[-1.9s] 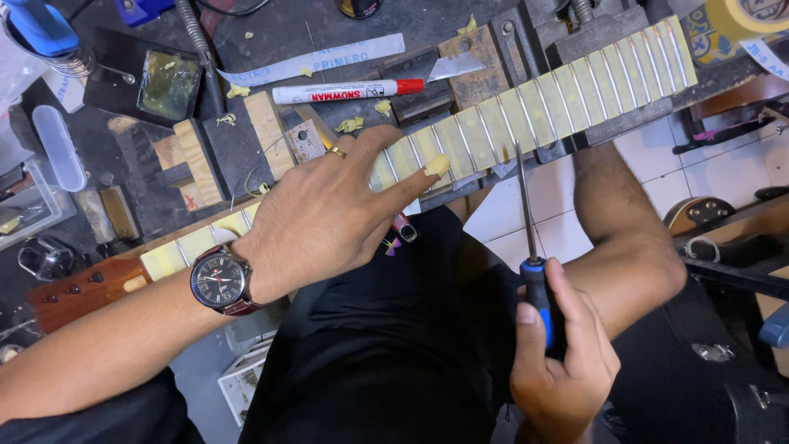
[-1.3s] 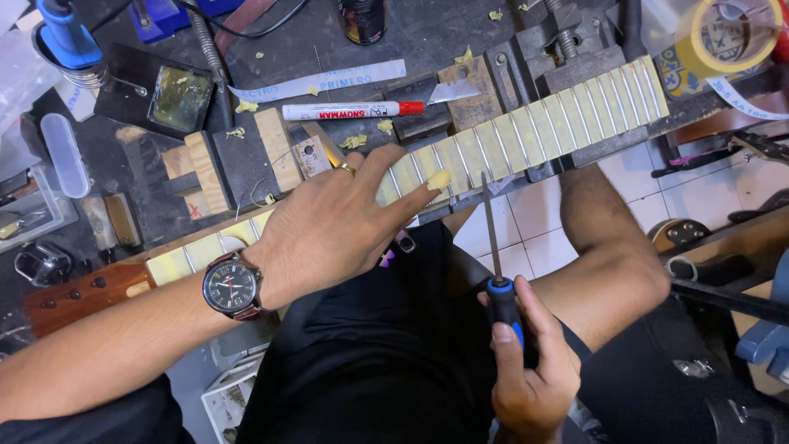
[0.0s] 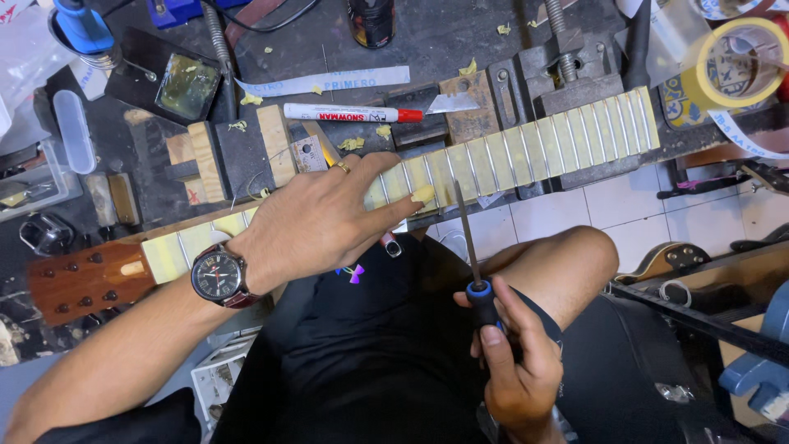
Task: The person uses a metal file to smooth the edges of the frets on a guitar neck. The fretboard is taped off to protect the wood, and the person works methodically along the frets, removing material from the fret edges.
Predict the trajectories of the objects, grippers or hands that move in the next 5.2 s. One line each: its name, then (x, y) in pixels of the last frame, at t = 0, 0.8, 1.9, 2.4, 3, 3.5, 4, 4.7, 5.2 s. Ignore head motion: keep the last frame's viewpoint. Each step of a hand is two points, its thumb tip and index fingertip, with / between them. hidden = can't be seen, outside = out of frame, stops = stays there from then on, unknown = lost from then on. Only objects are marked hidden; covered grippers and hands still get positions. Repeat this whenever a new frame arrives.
metal file with blue and black handle: (477, 276) (486, 271) (462, 290) (483, 285) (476, 285) (474, 288) (463, 283) (463, 277) (465, 264)
left hand: (391, 213)/(410, 194) (367, 217)/(415, 198) (373, 215)/(422, 208) (390, 222)/(419, 217) (392, 222)/(417, 216) (389, 223)/(418, 216) (393, 217)/(422, 216) (379, 204)/(423, 209) (376, 210)/(421, 208)
right hand: (493, 328)/(500, 281) (495, 323)/(510, 278) (474, 337)/(484, 292) (484, 341)/(492, 305) (470, 342)/(489, 300) (470, 344)/(495, 298) (472, 335)/(484, 290) (464, 316)/(469, 284) (471, 314)/(482, 270)

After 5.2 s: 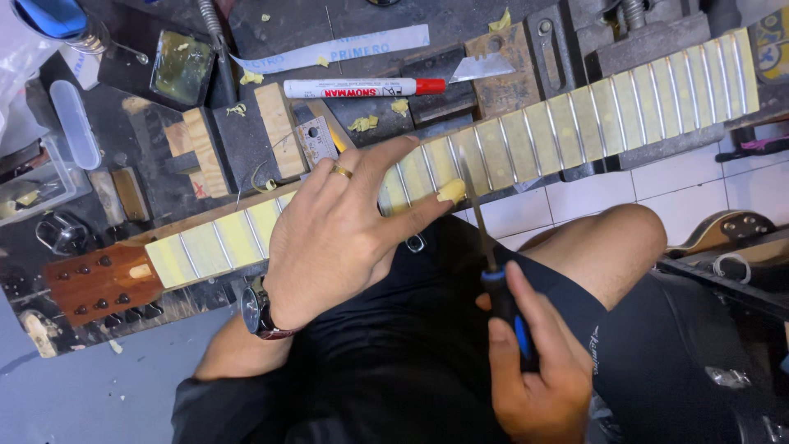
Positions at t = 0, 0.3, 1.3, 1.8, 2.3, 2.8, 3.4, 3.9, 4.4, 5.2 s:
metal file with blue and black handle: (491, 261) (474, 215) (472, 205) (481, 211) (489, 276) (481, 260) (480, 222) stops
left hand: (386, 200)/(439, 196) (392, 197)/(440, 194) (395, 197)/(441, 199) (403, 201)/(441, 203) (391, 194)/(444, 195) (396, 193)/(443, 197) (387, 200)/(443, 205) stops
right hand: (499, 319)/(511, 268) (483, 279)/(489, 234) (489, 274)/(496, 218) (496, 273)/(504, 216) (499, 319)/(507, 273) (492, 301)/(494, 259) (491, 283)/(499, 230) (490, 285)/(499, 230) stops

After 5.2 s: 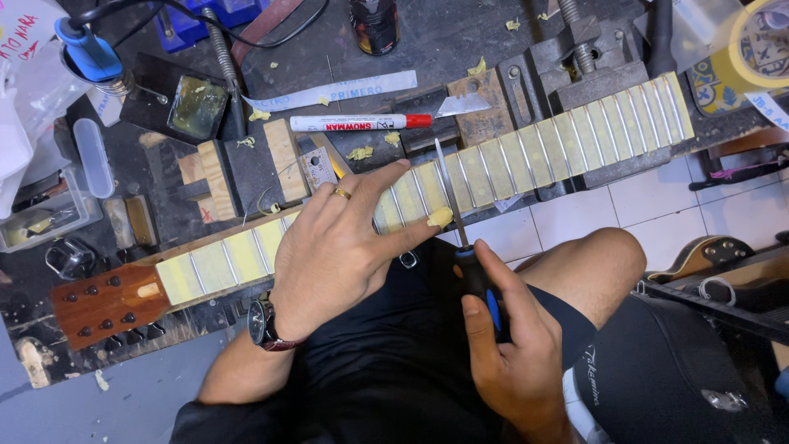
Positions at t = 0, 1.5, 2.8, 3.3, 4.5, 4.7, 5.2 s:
metal file with blue and black handle: (462, 241) (464, 242) (478, 245) (477, 246) (474, 274) (472, 281) (473, 281)
right hand: (473, 298)/(483, 246) (473, 301)/(483, 245) (485, 301)/(499, 246) (486, 303)/(501, 248) (488, 330)/(496, 276) (486, 336)/(491, 283) (488, 336)/(494, 283)

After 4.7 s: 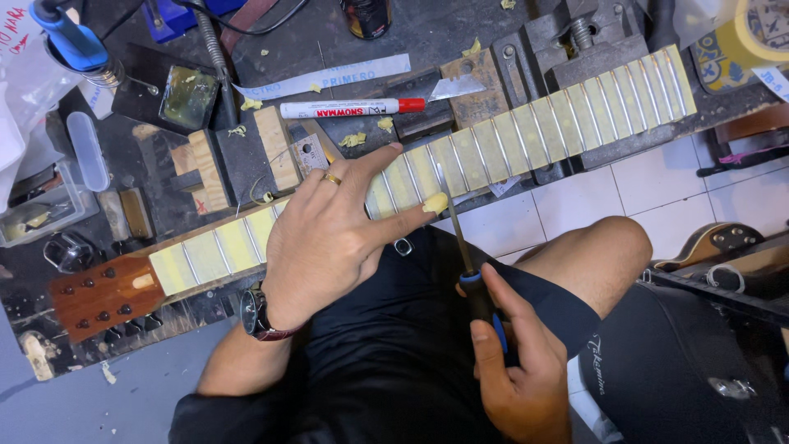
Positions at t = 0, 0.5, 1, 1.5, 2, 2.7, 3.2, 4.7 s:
metal file with blue and black handle: (469, 266) (470, 266) (469, 268) (472, 276) (474, 281) (472, 281) (471, 280) (466, 250)
left hand: (377, 200)/(435, 203) (381, 202)/(431, 208) (384, 204)/(429, 210) (372, 204)/(432, 205) (378, 204)/(432, 205) (381, 203)/(432, 207) (377, 205)/(431, 207) (391, 191)/(437, 202)
right hand: (483, 322)/(488, 268) (485, 322)/(490, 267) (483, 323)/(489, 267) (489, 331)/(490, 279) (489, 333)/(491, 282) (487, 337)/(489, 280) (486, 336)/(490, 279) (480, 300)/(483, 255)

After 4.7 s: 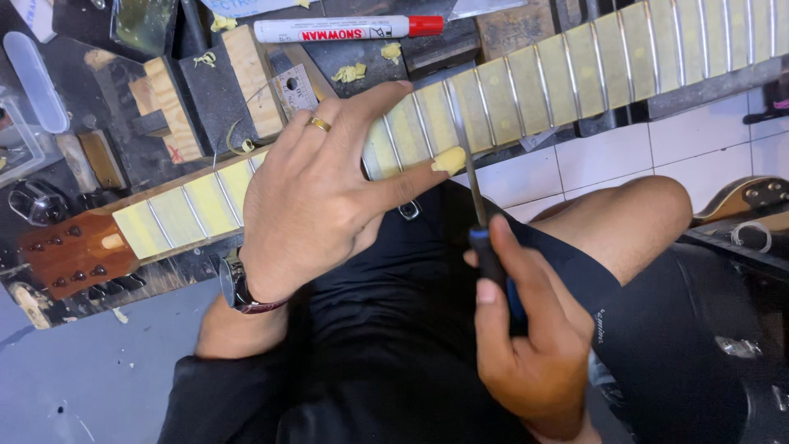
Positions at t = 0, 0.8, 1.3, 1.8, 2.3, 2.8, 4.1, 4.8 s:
metal file with blue and black handle: (481, 220) (495, 229) (477, 198) (479, 206) (473, 178) (468, 156) (490, 247) (475, 182)
right hand: (494, 280)/(502, 227) (507, 291)/(525, 231) (485, 269)/(494, 219) (483, 267)/(490, 221) (489, 251)/(499, 188) (489, 238)/(497, 167) (511, 313)/(513, 251) (498, 252)/(499, 190)

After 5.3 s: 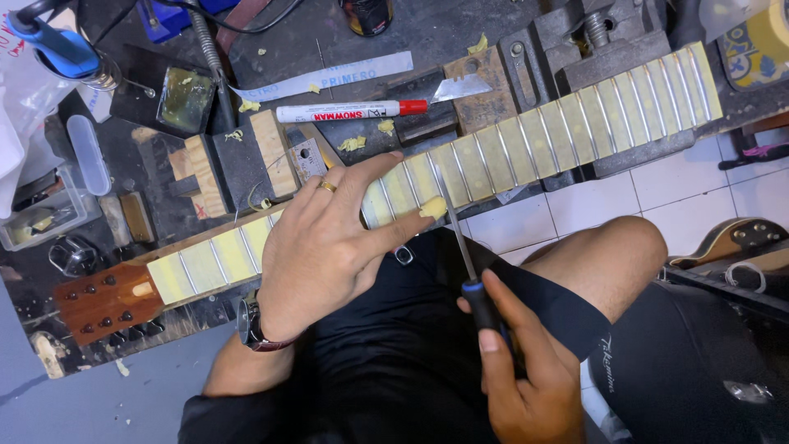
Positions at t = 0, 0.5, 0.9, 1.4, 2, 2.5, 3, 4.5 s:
metal file with blue and black handle: (471, 276) (454, 224) (452, 221) (448, 205) (460, 241) (491, 254) (467, 287) (455, 250)
left hand: (386, 210)/(427, 211) (390, 215)/(427, 203) (393, 218)/(425, 200) (390, 219)/(423, 199) (391, 217)/(422, 197) (394, 216)/(418, 217) (391, 218)/(419, 214) (370, 217)/(421, 209)
right hand: (493, 333)/(489, 275) (479, 291)/(476, 231) (474, 286)/(471, 223) (470, 269)/(469, 205) (481, 302)/(477, 239) (501, 315)/(499, 256) (478, 343)/(473, 305) (465, 309)/(458, 266)

